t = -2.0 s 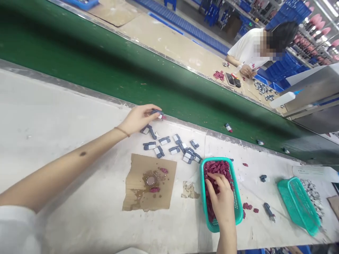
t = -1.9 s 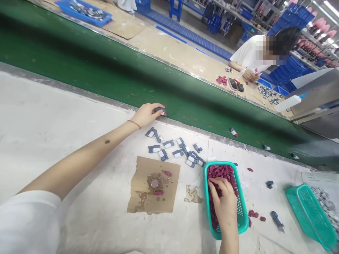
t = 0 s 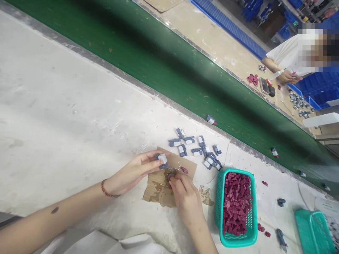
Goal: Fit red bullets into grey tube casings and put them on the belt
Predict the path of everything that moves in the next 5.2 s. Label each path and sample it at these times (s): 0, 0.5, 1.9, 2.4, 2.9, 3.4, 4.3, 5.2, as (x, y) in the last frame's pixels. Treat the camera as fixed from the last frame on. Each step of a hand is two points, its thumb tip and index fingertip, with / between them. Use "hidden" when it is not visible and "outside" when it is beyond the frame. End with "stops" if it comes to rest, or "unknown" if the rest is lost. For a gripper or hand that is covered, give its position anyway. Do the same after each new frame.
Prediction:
grey tube casing: (162, 160) (167, 169) (181, 191) (195, 119) (257, 148) stops
red bullet: (170, 179) (181, 177) (188, 193) (195, 118) (200, 111) (200, 111) (200, 111) hidden
grey tube casing: (180, 133) (180, 133) (180, 133) (180, 133) (181, 136) (172, 148) (171, 176) (185, 162)
red bullet: hidden hidden hidden (247, 192) (240, 189) (179, 183) (188, 182) (214, 173)
left hand: (165, 161)/(167, 157) (170, 174)/(173, 168) (181, 192)/(172, 200) (193, 121)/(192, 114) (182, 138)/(184, 137) (175, 151)/(176, 143) (173, 181)/(168, 173) (181, 163)/(175, 157)
right hand: (173, 182)/(166, 183) (184, 179)/(181, 177) (187, 194)/(182, 193) (233, 180)/(231, 178) (231, 185)/(224, 180) (174, 178)/(168, 184) (190, 173)/(184, 180) (221, 190)/(214, 186)

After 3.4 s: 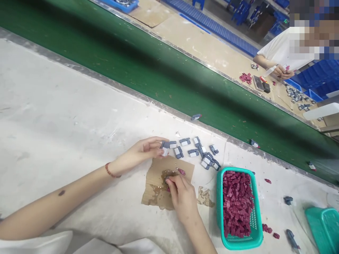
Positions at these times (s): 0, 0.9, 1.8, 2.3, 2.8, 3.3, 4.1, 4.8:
grey tube casing: (165, 149) (162, 174) (176, 160) (186, 105) (248, 142) stops
red bullet: (168, 180) (169, 175) (193, 165) (194, 106) (202, 111) stops
grey tube casing: (172, 145) (172, 145) (172, 145) (172, 145) (171, 147) (160, 156) (155, 165) (156, 177)
red bullet: hidden hidden hidden hidden (240, 193) (182, 180) (160, 170) (158, 171)
left hand: (167, 151)/(170, 144) (166, 180)/(162, 173) (174, 163)/(169, 158) (187, 105)/(184, 100) (174, 151)/(178, 146) (168, 153)/(165, 149) (161, 170)/(165, 164) (161, 180)/(168, 185)
right hand: (170, 179)/(165, 186) (182, 171)/(178, 180) (216, 187)/(210, 184) (232, 192)/(229, 193) (233, 193)/(230, 187) (182, 180)/(185, 181) (172, 175)/(170, 183) (168, 179)/(163, 184)

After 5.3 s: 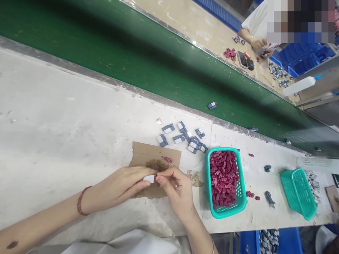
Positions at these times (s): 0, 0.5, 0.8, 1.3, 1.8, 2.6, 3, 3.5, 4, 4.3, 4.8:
grey tube casing: (149, 179) (171, 91) (186, 91) stops
red bullet: (156, 179) (173, 85) (179, 92) stops
grey tube casing: (162, 140) (162, 140) (162, 140) (158, 135) (137, 152) (134, 158) (139, 160) (136, 167) (132, 164) (133, 169) (133, 183)
red bullet: hidden hidden hidden (207, 182) (159, 177) (138, 170) (143, 168) (136, 165) (129, 163) (132, 167) (134, 187)
left hand: (151, 181)/(157, 182) (169, 98)/(166, 88) (171, 133)/(172, 125) (158, 141)/(161, 139) (142, 154)/(146, 150) (137, 163)/(144, 151) (137, 160)/(150, 158) (138, 168)/(153, 162) (138, 166)/(153, 157) (137, 170)/(153, 164) (142, 183)/(154, 177)
right hand: (157, 175)/(155, 182) (220, 175)/(215, 172) (221, 175)/(219, 175) (209, 177)/(203, 172) (167, 168)/(160, 166) (153, 168)/(148, 173) (155, 165)/(154, 170) (152, 161)/(154, 165) (146, 160)/(148, 165) (148, 166)/(147, 173) (146, 176)/(150, 191)

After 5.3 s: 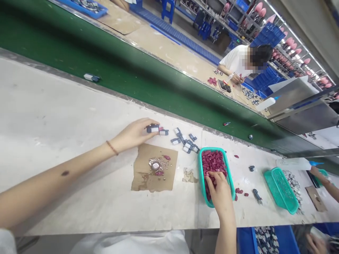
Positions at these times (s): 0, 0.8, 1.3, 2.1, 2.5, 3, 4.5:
grey tube casing: (153, 128) (235, 127) stops
red bullet: (161, 128) (233, 125) stops
grey tube casing: (164, 132) (166, 130) (163, 133) (146, 146) (147, 143) (152, 150) (160, 104)
red bullet: hidden (200, 152) (185, 151) (155, 152) (152, 151) (158, 141) (165, 104)
left hand: (159, 130)/(160, 126) (171, 138)/(172, 134) (166, 133)/(168, 133) (149, 140)/(151, 140) (151, 142)/(155, 148) (153, 154)/(158, 157) (164, 106)/(162, 104)
right hand: (208, 175)/(206, 174) (202, 155)/(201, 159) (185, 150)/(184, 157) (155, 158)/(154, 168) (155, 157)/(155, 164) (163, 144)/(163, 155) (206, 167)/(202, 167)

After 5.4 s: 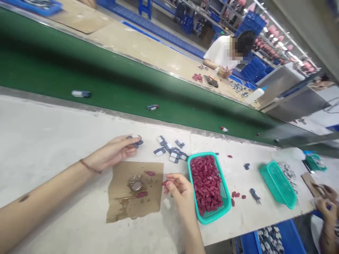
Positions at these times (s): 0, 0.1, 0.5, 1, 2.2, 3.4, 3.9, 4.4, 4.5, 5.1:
grey tube casing: (136, 141) (118, 148) (103, 164) (101, 160) (91, 171) (135, 93) stops
red bullet: (165, 183) (156, 177) (119, 172) (110, 169) (101, 171) (132, 92) stops
grey tube casing: (81, 94) (81, 94) (81, 94) (81, 94) (81, 94) (155, 110) (146, 127) (94, 155) (87, 154) (88, 154)
red bullet: hidden hidden hidden hidden hidden hidden (166, 172) (126, 173) (123, 174) (117, 176)
left hand: (144, 138)/(138, 144) (131, 149)/(127, 152) (117, 165)/(124, 164) (123, 170)/(127, 164) (122, 183)/(133, 183) (157, 114)/(159, 111) (151, 127)/(150, 131) (124, 159)/(124, 160) (119, 158)/(124, 158) (125, 164)/(124, 163)
right hand: (167, 181)/(164, 179) (161, 178)/(160, 178) (138, 179)/(132, 186) (135, 180)/(128, 189) (128, 180)/(126, 186) (201, 174)/(200, 175) (171, 172)/(172, 171) (142, 174)/(142, 181) (139, 175)/(139, 183) (134, 179)/(135, 190)

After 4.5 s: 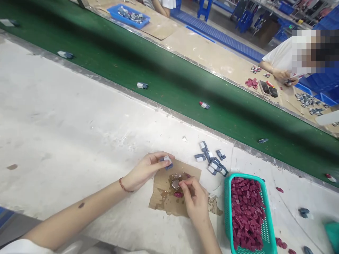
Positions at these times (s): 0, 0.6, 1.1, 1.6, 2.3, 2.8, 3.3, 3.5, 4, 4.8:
grey tube casing: (167, 162) (164, 160) (169, 175) (169, 177) (208, 150) (232, 117) stops
red bullet: (181, 184) (173, 182) (182, 178) (175, 179) (217, 151) (235, 122) stops
grey tube casing: (142, 85) (142, 85) (142, 85) (142, 85) (142, 85) (189, 111) (195, 117) (188, 141) (173, 167) (167, 174)
red bullet: hidden hidden hidden hidden hidden (251, 207) (211, 193) (189, 187) (176, 185) (175, 184)
left hand: (173, 162)/(173, 160) (175, 168)/(172, 165) (172, 180)/(177, 174) (172, 184)/(177, 181) (199, 147)/(197, 140) (190, 114)/(191, 106) (194, 117)/(193, 121) (186, 138)/(183, 144) (176, 172)/(176, 167) (171, 173)/(169, 168)
right hand: (183, 182)/(181, 190) (177, 184)/(176, 195) (190, 179)/(189, 182) (181, 183)/(179, 187) (247, 203)/(242, 196) (252, 208)/(251, 206) (214, 192)/(213, 191) (190, 186)/(187, 190) (179, 185)/(174, 192) (181, 184)/(177, 183)

